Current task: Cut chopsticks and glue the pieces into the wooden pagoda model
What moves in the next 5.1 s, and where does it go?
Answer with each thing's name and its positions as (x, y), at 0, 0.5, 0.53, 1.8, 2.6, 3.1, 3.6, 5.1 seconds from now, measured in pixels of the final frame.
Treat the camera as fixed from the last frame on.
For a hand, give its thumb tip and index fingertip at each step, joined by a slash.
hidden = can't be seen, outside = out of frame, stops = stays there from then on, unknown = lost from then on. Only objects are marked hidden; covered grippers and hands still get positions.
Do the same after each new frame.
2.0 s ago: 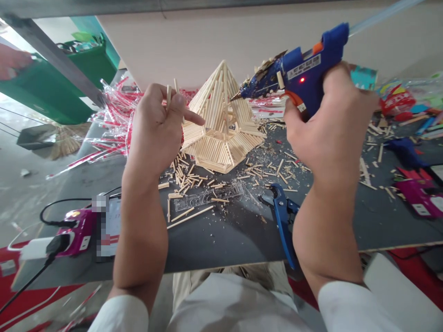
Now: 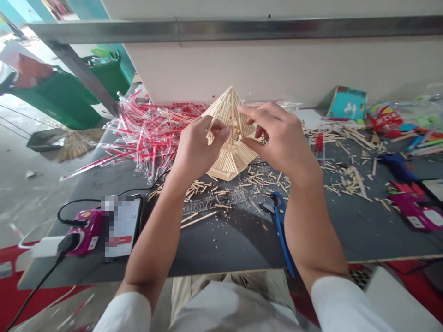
left hand: (225, 133)/(225, 133) (225, 133)/(228, 134) (225, 133)/(228, 134) (238, 128)/(236, 111) (241, 115)/(222, 106) (243, 120)/(221, 107) (242, 122)/(222, 108) (239, 124)/(226, 108)
right hand: (243, 139)/(233, 110) (245, 139)/(233, 113) (245, 139)/(233, 113) (246, 138)/(241, 117) stops

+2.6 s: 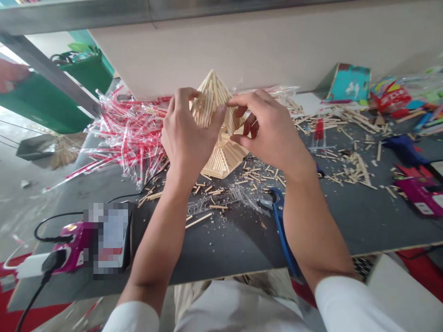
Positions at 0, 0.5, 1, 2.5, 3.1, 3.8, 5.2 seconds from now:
left hand: (226, 106)/(202, 97) (228, 111)/(203, 98) (228, 114)/(203, 99) (225, 117)/(207, 99) (223, 117)/(206, 97) (219, 120)/(205, 97) (198, 126)/(197, 124)
right hand: (235, 134)/(226, 109) (236, 136)/(227, 109) (232, 134)/(226, 109) (226, 134)/(226, 105) (231, 135)/(226, 107) (241, 129)/(229, 115) (237, 155)/(234, 152)

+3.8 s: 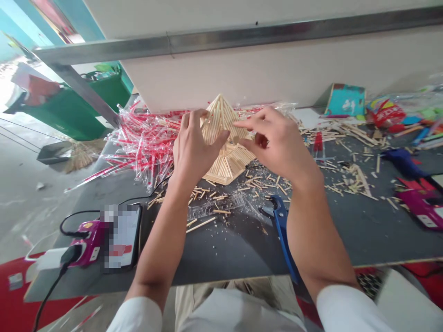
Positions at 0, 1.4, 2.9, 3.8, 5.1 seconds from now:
short chopstick piece: hidden (189, 130) (193, 138) (186, 128) (178, 130)
left hand: (225, 133)/(213, 115) (208, 138)/(206, 136) (207, 148)/(205, 148) (205, 135)/(201, 140) (196, 138)/(193, 143)
right hand: (243, 141)/(233, 129) (240, 163)/(238, 160) (249, 168)/(258, 161) (253, 140)/(259, 136) unknown

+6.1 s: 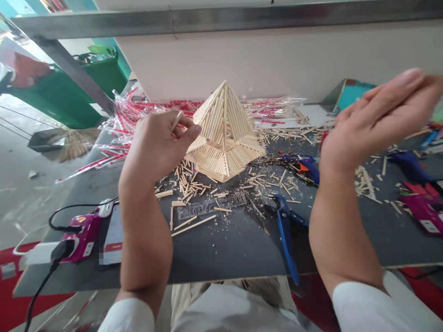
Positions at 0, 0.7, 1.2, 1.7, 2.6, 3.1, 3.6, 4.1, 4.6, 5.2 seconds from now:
wooden pagoda model: (226, 134) (226, 134) (226, 134) (226, 134) (222, 133) (221, 139) (220, 140) stops
short chopstick piece: (176, 120) (188, 121) (182, 109) (224, 133) (221, 137) (215, 141) (217, 145) (218, 144) (215, 145) (212, 146)
left hand: (197, 129)/(193, 135) (191, 129)/(199, 128) (184, 123)/(194, 125) (223, 142)/(223, 148) (234, 146)/(225, 164) (227, 154)/(223, 156) (221, 151)/(223, 162) (224, 147)/(231, 158) (223, 148)/(231, 159) (224, 148)/(229, 167)
right hand: (429, 78)/(374, 94) (296, 147)/(296, 146) (287, 158)/(303, 158) (299, 157)/(315, 155) (250, 157)/(255, 157) (252, 124)/(253, 115) (236, 121)/(239, 94) (235, 111)/(241, 79) (223, 120)/(232, 109) (215, 126)/(224, 109)

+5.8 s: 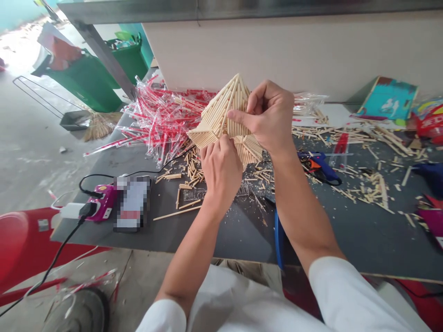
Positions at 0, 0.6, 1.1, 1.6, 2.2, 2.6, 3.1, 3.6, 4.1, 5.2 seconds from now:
short chopstick piece: (225, 129) (226, 130) (226, 130) hidden hidden hidden (237, 143) (246, 186) (246, 186) (250, 188)
left hand: (230, 142)/(234, 145) (230, 143)/(236, 147) (230, 143)/(235, 149) (233, 142)/(234, 149) (235, 141)/(233, 147) (230, 139)/(231, 147) (236, 160)/(237, 167) (244, 192)/(240, 191) (242, 192)/(239, 190) (236, 191)/(242, 188)
right hand: (224, 112)/(237, 96) (243, 93)/(242, 90) (245, 94)/(246, 100) (245, 95)/(254, 106) (246, 95)/(251, 104) (278, 87)/(288, 101) (317, 157)/(328, 152) (253, 186)/(250, 187) (248, 184)/(248, 186) (261, 184)/(256, 185)

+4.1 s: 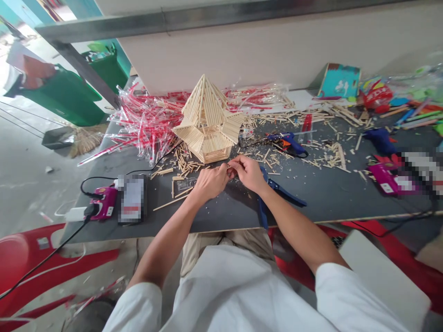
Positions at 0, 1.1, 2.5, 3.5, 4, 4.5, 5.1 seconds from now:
blue-handled cutters: (265, 194) (265, 194) (246, 197) (241, 189) (239, 190) (237, 186) (236, 183)
right hand: (229, 164)/(230, 167) (238, 161)/(236, 164) (250, 204)/(246, 209) (244, 196)/(240, 199) (242, 196)/(238, 199) (241, 196)/(237, 199) (238, 191)/(240, 205)

